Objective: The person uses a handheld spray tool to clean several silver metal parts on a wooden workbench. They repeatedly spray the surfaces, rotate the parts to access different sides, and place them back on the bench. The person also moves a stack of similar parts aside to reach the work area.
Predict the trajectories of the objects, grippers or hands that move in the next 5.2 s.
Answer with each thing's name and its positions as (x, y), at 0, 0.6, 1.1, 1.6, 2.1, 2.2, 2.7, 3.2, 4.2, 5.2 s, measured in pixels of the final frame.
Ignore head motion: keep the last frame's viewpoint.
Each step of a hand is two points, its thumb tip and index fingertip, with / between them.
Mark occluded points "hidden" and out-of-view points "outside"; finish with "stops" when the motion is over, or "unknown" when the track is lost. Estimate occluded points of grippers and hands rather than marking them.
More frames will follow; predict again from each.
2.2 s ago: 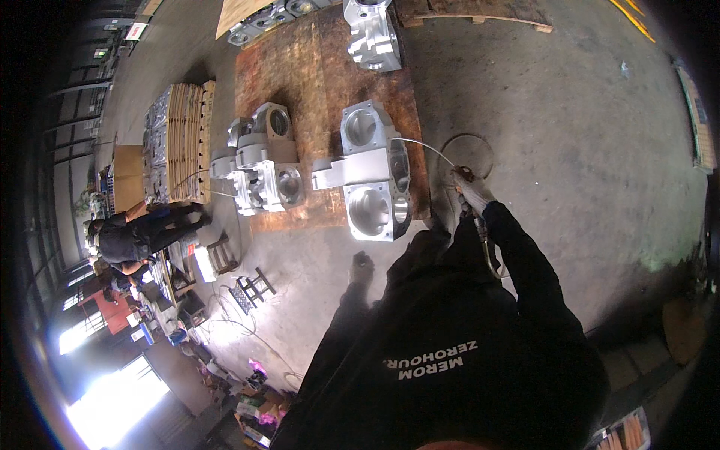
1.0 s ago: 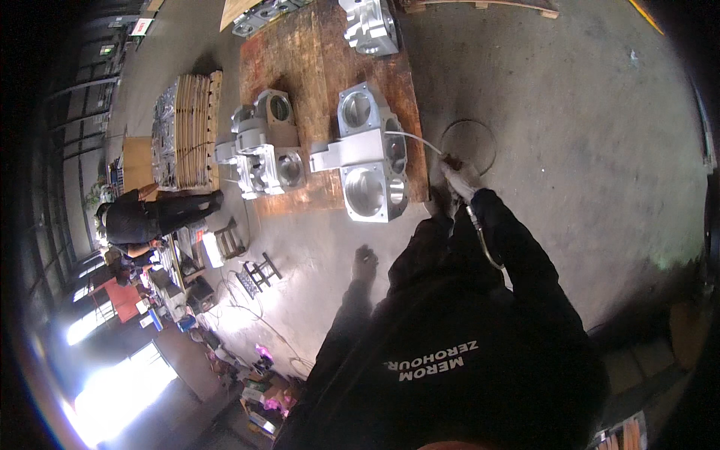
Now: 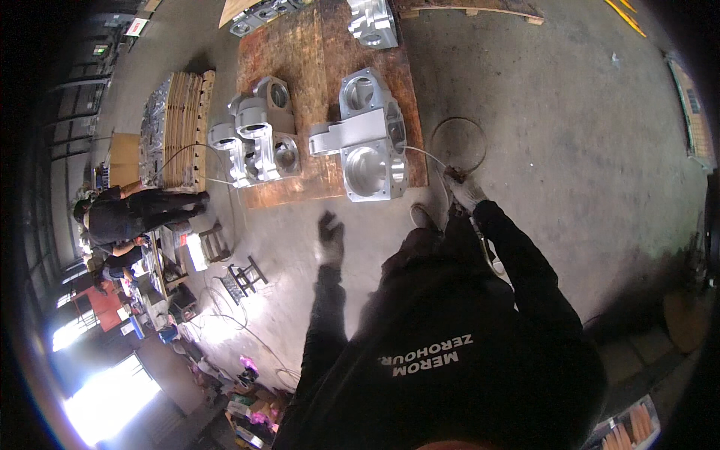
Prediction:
air blow gun with long nozzle: (454, 174) (458, 165) (466, 189) (477, 188) (473, 188) (482, 194) (469, 191) (466, 197) (471, 194) (449, 138)
left hand: (336, 228)/(326, 215) (325, 212)/(200, 133) (428, 167)/(405, 126) (412, 191)/(392, 155) (204, 184)/(107, 136) (233, 168)/(156, 120) (352, 267)/(342, 260) (354, 247)/(345, 238) (355, 263)/(349, 258) (392, 252)/(381, 241)
right hand: (446, 173)/(450, 178) (449, 165)/(454, 177) (448, 155)/(451, 167) (468, 186)/(472, 201) (462, 192)/(467, 202) (467, 196)/(471, 205) (448, 201)/(450, 200) (455, 202)/(457, 205) (461, 197)/(462, 196) (449, 141)/(449, 141)

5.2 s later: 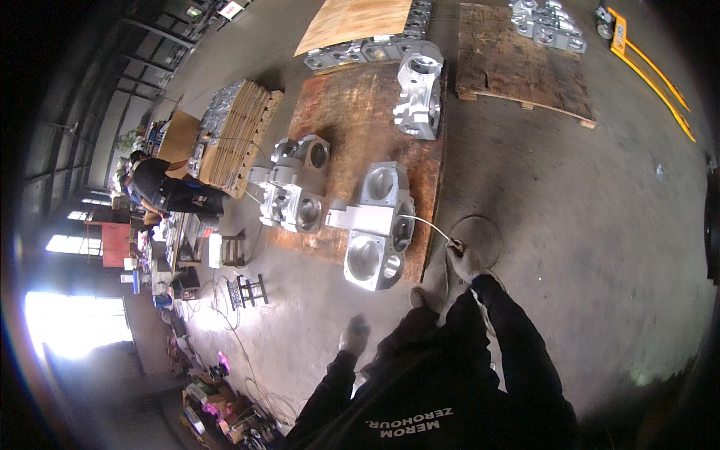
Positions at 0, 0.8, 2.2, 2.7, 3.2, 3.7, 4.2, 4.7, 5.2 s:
air blow gun with long nozzle: (456, 246) (476, 244) (447, 168) (471, 183) (469, 171) (445, 136) (430, 138) (454, 99) (481, 81)
silver metal casting: (376, 224) (376, 224) (395, 227) (409, 214) (413, 209) (410, 219) (384, 199) (318, 180) (324, 172)
left hand: (371, 326)/(365, 314) (384, 310)/(377, 300) (361, 228)/(366, 231) (371, 238)/(379, 239) (377, 251)/(380, 249) (385, 248)/(378, 250) (358, 227)/(370, 231) (325, 207)/(311, 204) (319, 198)/(309, 204)
right hand: (453, 249)/(455, 248) (468, 247)/(470, 243) (450, 172)/(461, 165) (469, 187)/(471, 187) (465, 188)/(472, 187) (447, 143)/(444, 143) (429, 140)/(433, 143) (450, 109)/(454, 107) (473, 98)/(483, 95)

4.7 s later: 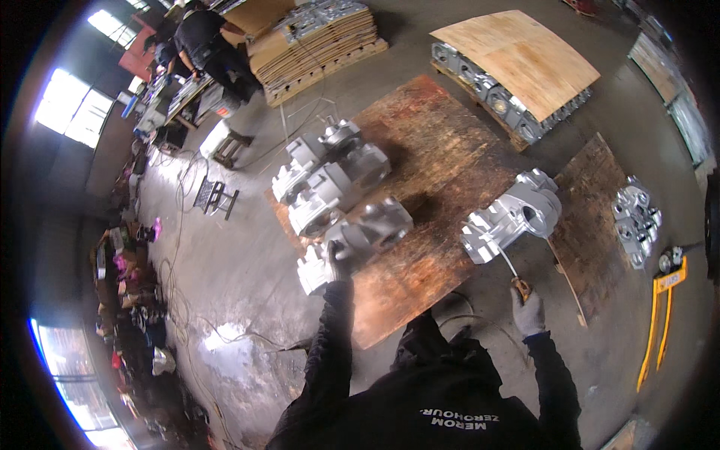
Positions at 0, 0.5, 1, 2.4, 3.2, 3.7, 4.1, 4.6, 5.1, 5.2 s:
air blow gun with long nozzle: (521, 288) (551, 294) (542, 324) (500, 327) (492, 316) (493, 327) (516, 312) (523, 299) (507, 302) (507, 300)
silver metal casting: (354, 241) (364, 224) (364, 269) stops
left hand: (341, 259)/(330, 246) (341, 240)/(328, 233) (404, 282)/(395, 271) (531, 221)/(535, 189) (522, 217)/(533, 184) (527, 223)/(539, 188) stops
right hand: (510, 294)/(513, 290) (532, 303)/(540, 303) (524, 332)/(528, 330) (498, 323)/(490, 334) (488, 310)/(484, 324) (493, 324)/(484, 328) (512, 310)/(504, 317) (520, 296)/(511, 302) (506, 295)/(498, 301) (505, 295)/(498, 301)

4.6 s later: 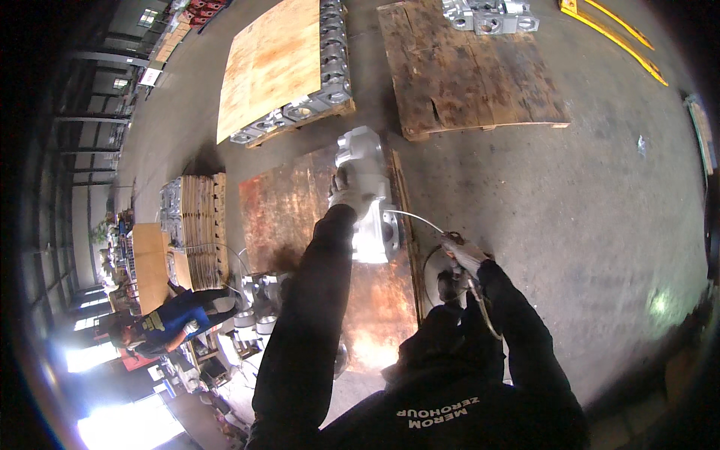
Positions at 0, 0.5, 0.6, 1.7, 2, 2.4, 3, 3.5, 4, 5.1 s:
air blow gun with long nozzle: (452, 238) (456, 243) (456, 241) (469, 227) (445, 203) (447, 194) (440, 193) (442, 198) (452, 189) (442, 165)
left hand: (375, 197)/(345, 162) (371, 198)/(341, 163) (371, 199)/(341, 164) (371, 202)/(345, 170) (369, 203)/(341, 171) (371, 203)/(344, 169) (367, 186)/(345, 163) (358, 177)/(338, 165) (358, 185)/(335, 170) (363, 176)/(349, 172)
right hand: (444, 242)/(446, 254) (448, 241)/(450, 252) (448, 240)/(450, 251) (460, 229)/(457, 239) (437, 204)/(440, 218) (440, 197)/(446, 211) (430, 195)/(436, 211) (433, 196)/(437, 210) (443, 191)/(446, 205) (433, 168)/(440, 178)

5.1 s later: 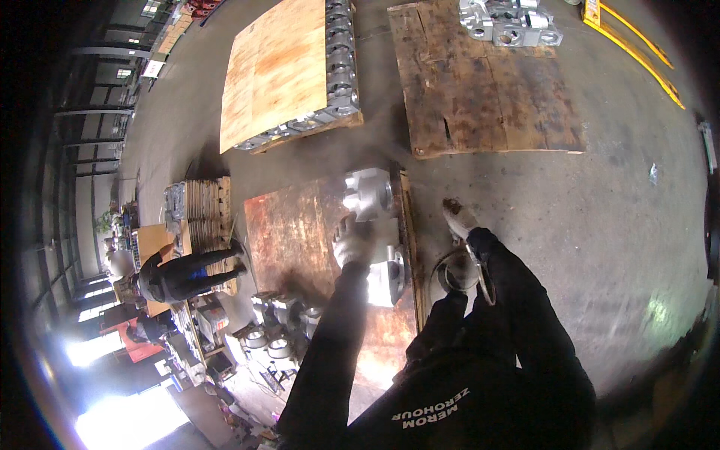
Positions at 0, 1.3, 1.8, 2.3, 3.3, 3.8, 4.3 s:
air blow gun with long nozzle: (451, 207) (466, 213) (448, 204) (458, 208) (451, 216) (453, 204) (470, 207)
left hand: (370, 225)/(356, 216) (368, 226)/(353, 214) (365, 232)/(348, 223) (359, 235)/(344, 223) (367, 230)/(354, 216) (367, 229)/(354, 219) (351, 242)/(331, 247)
right hand: (441, 211)/(447, 219) (458, 222)/(459, 234) (441, 203)/(447, 218) (448, 212)/(450, 220) (445, 216)/(446, 211) (443, 212)/(444, 212) (463, 212)/(462, 206)

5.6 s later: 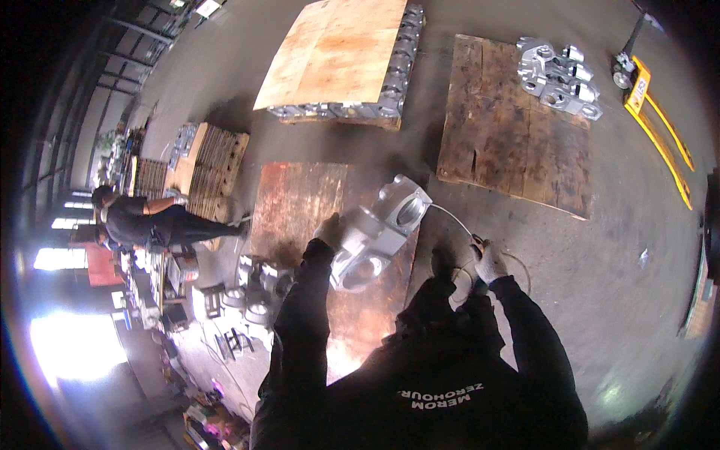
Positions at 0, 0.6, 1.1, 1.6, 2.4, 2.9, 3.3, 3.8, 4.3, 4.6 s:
air blow gun with long nozzle: (477, 243) (493, 282) (472, 276) (474, 280) (465, 290) (489, 267) (506, 267) (524, 265) (516, 265) (523, 267)
silver metal casting: (378, 234) (396, 257) (401, 252) (398, 256) (392, 259) (385, 256) (401, 251) (403, 249) stops
left hand: (338, 217)/(347, 222) (363, 261)/(357, 250) (388, 283)/(365, 245) (389, 286)/(366, 248) (391, 280)/(369, 245) (382, 265)/(367, 239) (395, 290)/(383, 247) (391, 295)/(382, 250) stops
right hand: (467, 254)/(470, 249) (485, 286)/(485, 283) (466, 278)/(462, 278) (466, 283)/(464, 289) (460, 297)/(461, 289) (482, 272)/(480, 267) (499, 272)/(500, 267) (516, 267)/(524, 280) (508, 265)/(516, 278) (518, 269)/(523, 284)

